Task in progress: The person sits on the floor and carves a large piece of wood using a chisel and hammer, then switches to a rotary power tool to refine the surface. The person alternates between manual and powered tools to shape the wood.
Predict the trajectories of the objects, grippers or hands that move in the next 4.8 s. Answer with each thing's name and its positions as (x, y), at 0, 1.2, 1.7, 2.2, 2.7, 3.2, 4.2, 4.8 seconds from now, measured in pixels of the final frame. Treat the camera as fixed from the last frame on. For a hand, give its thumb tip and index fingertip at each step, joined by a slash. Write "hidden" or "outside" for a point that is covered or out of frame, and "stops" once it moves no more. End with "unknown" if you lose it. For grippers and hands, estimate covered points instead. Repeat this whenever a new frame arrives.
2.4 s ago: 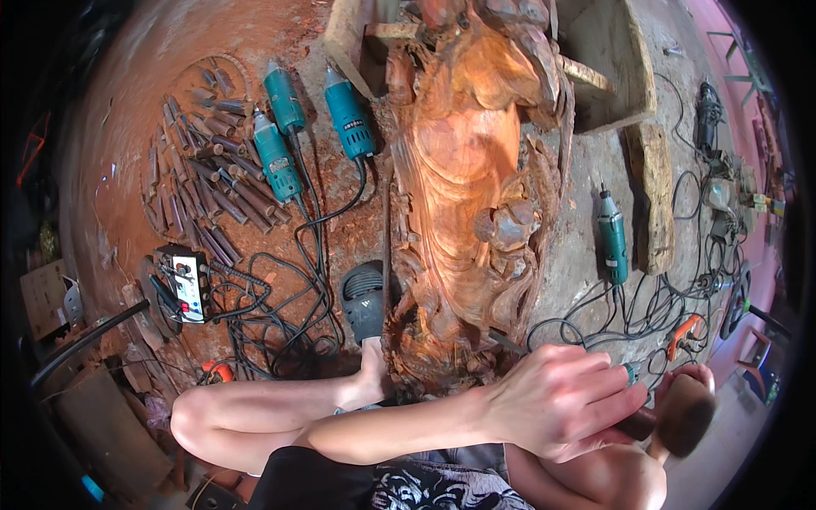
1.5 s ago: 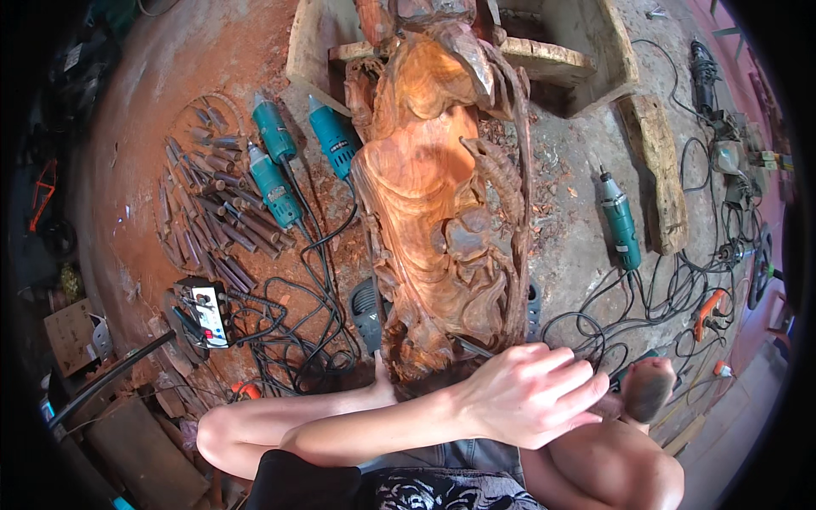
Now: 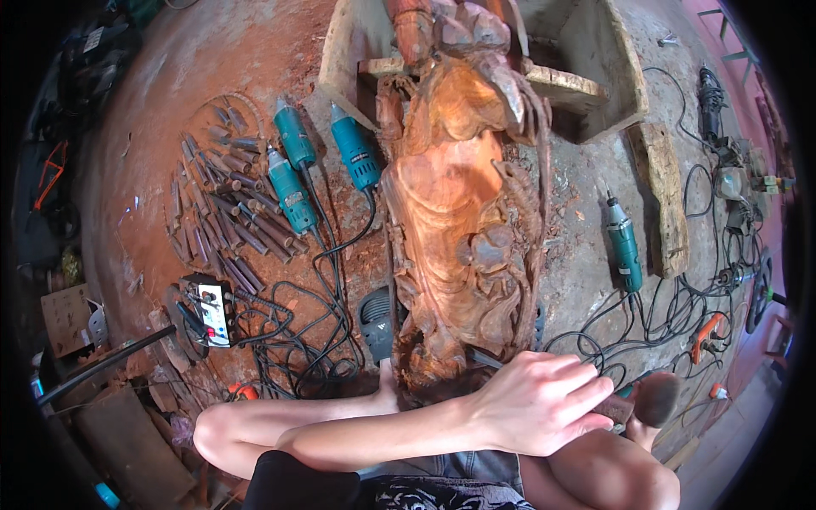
wood-handled metal chisel: (495, 363) (514, 359) (505, 355) (496, 353) (505, 363) (502, 361) (495, 370) (496, 360)
long wooden club mallet: (654, 402) (686, 438) (629, 411) (629, 411) (671, 388) (637, 424) (641, 411) (634, 436)
left hand: (600, 426)/(602, 385) (598, 445)/(605, 407) (593, 429)/(603, 393) (582, 424)/(593, 387) (583, 442)/(600, 406) (572, 443)/(591, 408) (570, 438)/(590, 413) (547, 462)/(557, 426)
right hand: (608, 430)/(628, 408) (607, 422)/(640, 383) (547, 477)/(551, 435) (546, 495)/(541, 457) (576, 460)/(582, 435) (598, 416)/(613, 403) (586, 428)/(603, 429) (644, 378)/(657, 388)

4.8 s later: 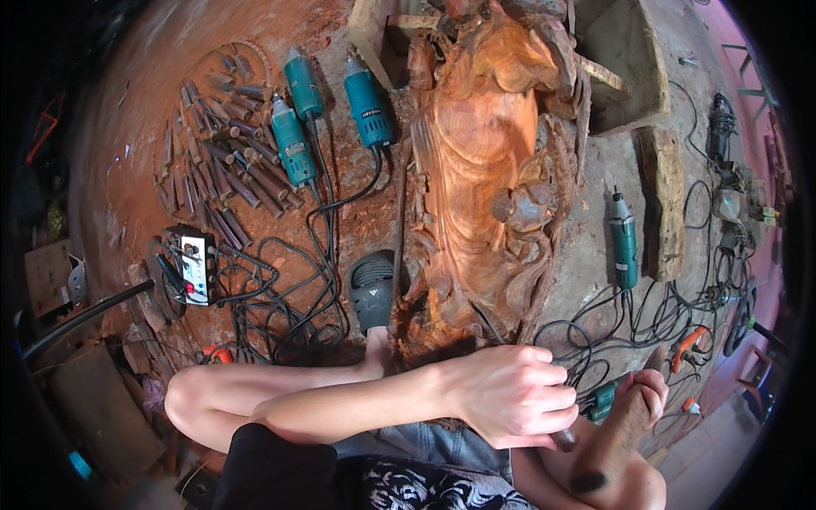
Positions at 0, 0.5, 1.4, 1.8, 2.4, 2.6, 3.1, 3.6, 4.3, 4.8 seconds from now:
wood-handled metal chisel: (496, 337) (491, 321) (533, 364) (503, 408) (334, 371) (238, 287) (253, 251) (259, 218) (263, 173) hidden
long wooden club mallet: (620, 431) (619, 455) (685, 375) (560, 328) (550, 312) (547, 310) (556, 314) stops
left hand: (543, 448)/(555, 410) (549, 428)/(562, 394) (639, 417)/(628, 385) (567, 443)/(573, 423) (310, 317)/(342, 312) (207, 254)/(230, 249) (227, 222)/(246, 212) (239, 183)/(251, 171) (256, 184)/(266, 173) (292, 267)/(290, 260)
right hand: (633, 373)/(645, 384) (569, 498)/(550, 469) (614, 378)/(639, 352) (537, 361)/(557, 336) (533, 340)/(559, 317) (530, 337)/(556, 312) (539, 337)/(569, 318) (537, 339)/(564, 322) (534, 344)/(564, 324) (528, 346)/(555, 334)

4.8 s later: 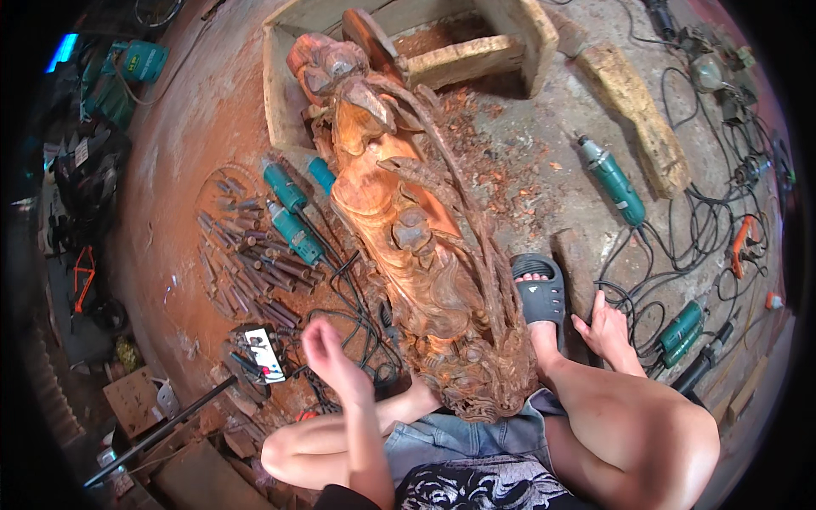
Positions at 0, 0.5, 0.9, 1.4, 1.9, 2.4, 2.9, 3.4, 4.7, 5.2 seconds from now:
long wooden club mallet: (578, 283) (576, 261) (563, 246) stops
dark green rotary grinder: (682, 346) (682, 346) (682, 346) (682, 346) (682, 346) (682, 346) (687, 326) (721, 387) (530, 427) (533, 425)
left hand: (324, 326)/(322, 321) (522, 390)/(530, 386) (555, 381)/(559, 373) (549, 371)/(554, 364) (511, 376)/(521, 374) (519, 375)/(526, 371) (529, 372)/(539, 370) (626, 399)/(659, 395) (547, 393)/(564, 392) (546, 395)/(564, 389)
right hand: (575, 318)/(599, 295) (576, 287)/(595, 258) (590, 304)/(596, 279) (585, 294)/(592, 267) (565, 281)/(575, 258) (670, 342)/(680, 342) (672, 317)/(673, 321) (713, 394)/(733, 318) (566, 447)/(605, 383) (582, 447)/(620, 383)

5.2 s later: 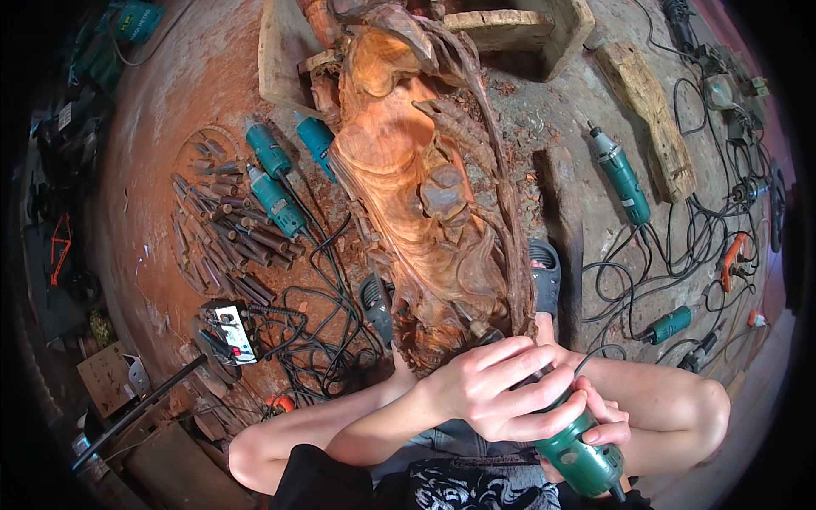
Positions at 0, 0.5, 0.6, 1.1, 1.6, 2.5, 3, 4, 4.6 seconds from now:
dark green rotary grinder: (570, 436) (575, 438) (577, 436) (610, 434) (596, 371) (565, 397) (573, 391) (583, 403) (580, 396)
left hand: (559, 397)/(583, 392) (569, 395)/(596, 396) (568, 397)/(592, 398) (603, 445)/(627, 430) (589, 397)/(616, 385) (558, 424)/(576, 432) (562, 406)/(579, 422) (560, 428)/(586, 433) (548, 455)/(575, 414)
right hand: (586, 449)/(628, 386) (591, 451)/(630, 390) (582, 438)/(619, 378) (587, 439)/(622, 379) (587, 411)/(616, 355) (593, 430)/(623, 381) (595, 431)/(624, 385) (590, 427)/(615, 391) (577, 399)/(598, 364)

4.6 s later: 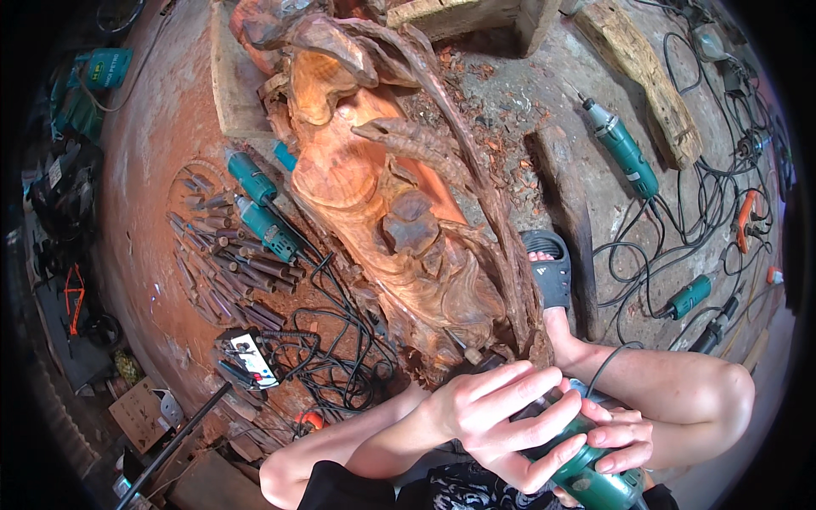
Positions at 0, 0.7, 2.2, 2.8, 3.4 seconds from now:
dark green rotary grinder: (574, 449) hidden (585, 467) (581, 478) (559, 477)
left hand: (560, 471)/(584, 436) (557, 389)/(580, 402) (591, 421)/(627, 438) (605, 431)/(629, 450) (567, 471)/(610, 465)
right hand: (593, 406)/(614, 368) (614, 392)/(626, 356) (614, 464)/(645, 415) (628, 462)/(626, 424) (583, 387)/(533, 423)

